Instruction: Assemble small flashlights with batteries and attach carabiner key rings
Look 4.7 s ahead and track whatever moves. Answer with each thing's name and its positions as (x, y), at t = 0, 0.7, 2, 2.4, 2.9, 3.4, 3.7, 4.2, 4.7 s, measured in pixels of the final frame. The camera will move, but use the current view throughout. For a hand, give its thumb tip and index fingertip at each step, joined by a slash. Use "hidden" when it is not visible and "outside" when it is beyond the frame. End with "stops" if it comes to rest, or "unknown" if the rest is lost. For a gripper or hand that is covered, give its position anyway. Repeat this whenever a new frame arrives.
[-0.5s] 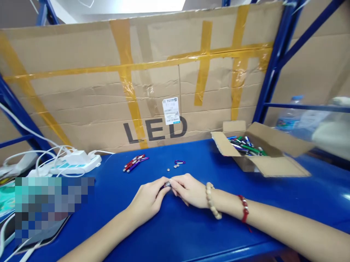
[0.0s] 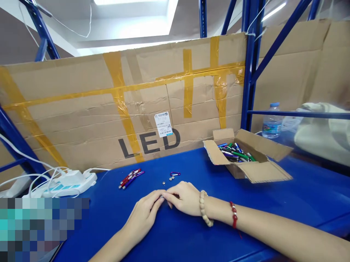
purple mini flashlight body: (161, 196) (159, 199) (155, 201) (161, 204) (161, 206) (159, 204) (158, 205) (162, 211) (159, 209)
small silver flashlight end cap: hidden hidden (164, 197) (167, 201) (167, 202) (167, 200) (167, 200) (171, 211) (169, 208)
left hand: (164, 196)/(171, 200) (164, 199)/(168, 201) (164, 197)/(166, 206) (165, 203)/(167, 214) (163, 205)/(168, 212) (164, 205)/(172, 194) (164, 205)/(172, 198) (165, 212)/(169, 210) (163, 209)/(167, 207)
right hand: (164, 193)/(172, 208) (162, 197)/(172, 210) (167, 195)/(164, 196) (165, 202)/(169, 199) (166, 202)/(169, 202) (165, 202)/(170, 204) (166, 203)/(171, 203) (168, 213)/(173, 214) (169, 206)/(174, 212)

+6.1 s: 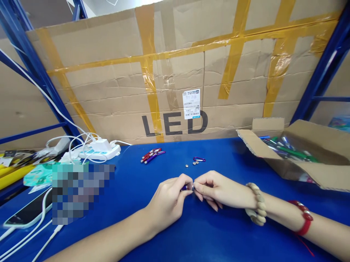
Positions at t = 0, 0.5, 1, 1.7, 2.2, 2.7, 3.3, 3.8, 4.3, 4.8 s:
purple mini flashlight body: (185, 187) (186, 185) (187, 180) (186, 185) (184, 187) (185, 185) (185, 181) (185, 178) (188, 183) (187, 190)
small silver flashlight end cap: (193, 186) (193, 185) (194, 184) (194, 184) (193, 185) (193, 184) (191, 178) (192, 176) (195, 183) (195, 189)
left hand: (187, 188)/(191, 192) (188, 186)/(195, 180) (188, 181)/(197, 183) (192, 185)/(197, 188) (189, 188)/(190, 191) (191, 186)/(196, 187) (191, 180)/(199, 180) (190, 178)/(194, 188) (191, 185)/(194, 193) (190, 192)/(192, 193)
right hand: (189, 187)/(202, 200) (188, 180)/(200, 197) (189, 178)/(199, 190) (194, 183)/(198, 184) (190, 184)/(197, 189) (189, 184)/(202, 191) (188, 177)/(200, 188) (194, 177)/(190, 175) (195, 181)/(196, 181) (194, 186)/(197, 187)

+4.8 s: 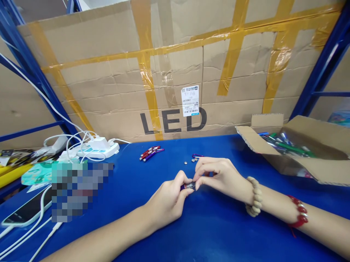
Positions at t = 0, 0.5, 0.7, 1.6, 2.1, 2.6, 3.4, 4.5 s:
purple mini flashlight body: (185, 186) (185, 183) (184, 181) (187, 179) (190, 182) (187, 181) (188, 181) (185, 178)
small silver flashlight end cap: (194, 186) (192, 182) (192, 180) (192, 177) (195, 182) (191, 180) hidden hidden
left hand: (189, 188)/(190, 189) (189, 184)/(189, 188) (191, 184)/(191, 185) (190, 179)/(190, 186) (191, 183)/(194, 193) (189, 181)/(193, 188) (189, 180)/(193, 180) (187, 178)/(196, 175)
right hand: (193, 182)/(196, 184) (190, 182)/(193, 184) (190, 181)/(193, 182) (191, 177)/(195, 177) (196, 176)/(198, 185) (190, 179)/(203, 194) (190, 179)/(200, 193) (188, 176)/(198, 192)

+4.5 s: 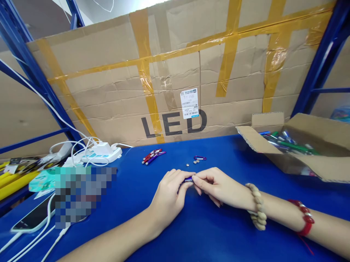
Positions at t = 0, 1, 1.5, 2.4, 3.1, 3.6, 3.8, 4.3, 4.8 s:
left hand: (189, 180)/(198, 177) (190, 185)/(202, 181) (191, 178)/(198, 180) (191, 183)/(193, 188) (193, 184)/(196, 181) (192, 185)/(196, 195) (192, 185)/(195, 193) (191, 183)/(195, 190) (192, 182)/(195, 188)
right hand: (190, 178)/(200, 194) (191, 184)/(203, 198) (195, 180)/(201, 181) (191, 177)/(203, 192) (193, 176)/(201, 193) (192, 185)/(203, 195) (190, 183)/(204, 196) (189, 176)/(203, 191) (190, 175)/(201, 189)

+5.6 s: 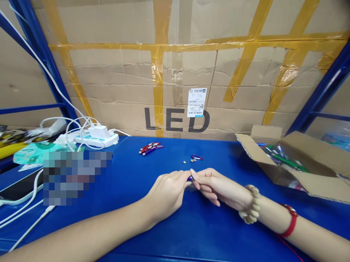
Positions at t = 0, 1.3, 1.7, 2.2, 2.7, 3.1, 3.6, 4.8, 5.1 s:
small silver flashlight end cap: hidden (194, 183) (191, 180) (193, 176) (194, 180) (191, 179) (193, 179) (192, 175) (193, 180)
left hand: (187, 181)/(191, 185) (190, 186)/(193, 190) (188, 183)/(191, 187) (189, 179)/(194, 180) (189, 182)/(194, 177) (187, 182)/(196, 173) (189, 181)/(197, 174) (189, 177)/(195, 181) (189, 181)/(193, 176)
right hand: (187, 171)/(198, 189) (193, 181)/(195, 184) (188, 180)/(192, 183) (192, 176)/(193, 177) (191, 181)/(194, 181) (188, 180)/(195, 184) (189, 182)/(199, 189) (194, 177)/(194, 176) (192, 180)/(194, 181)

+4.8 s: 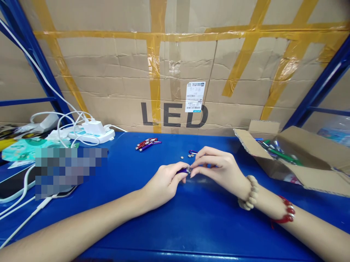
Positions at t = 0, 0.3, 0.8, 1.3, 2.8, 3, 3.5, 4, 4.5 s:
purple mini flashlight body: (182, 170) (181, 175) (182, 177) (182, 176) (174, 164) (171, 160) (166, 155) (167, 154) (169, 156)
small silver flashlight end cap: (189, 170) (190, 175) (188, 178) (190, 177) hidden hidden (201, 168) stops
left hand: (186, 171)/(191, 176) (186, 176)/(190, 171) (183, 179)/(193, 172) (185, 178)/(193, 172) (183, 162)/(185, 153) (182, 156)/(180, 148) (177, 152)/(172, 142) (176, 153)/(172, 144) (179, 155)/(174, 146)
right hand: (191, 171)/(191, 171) (189, 175)/(191, 176) (185, 180)/(190, 179) (186, 180)/(191, 179) (192, 164)/(196, 165) (196, 168)/(200, 166) (288, 153)/(281, 149) (264, 155)/(266, 159) (266, 140)/(266, 145)

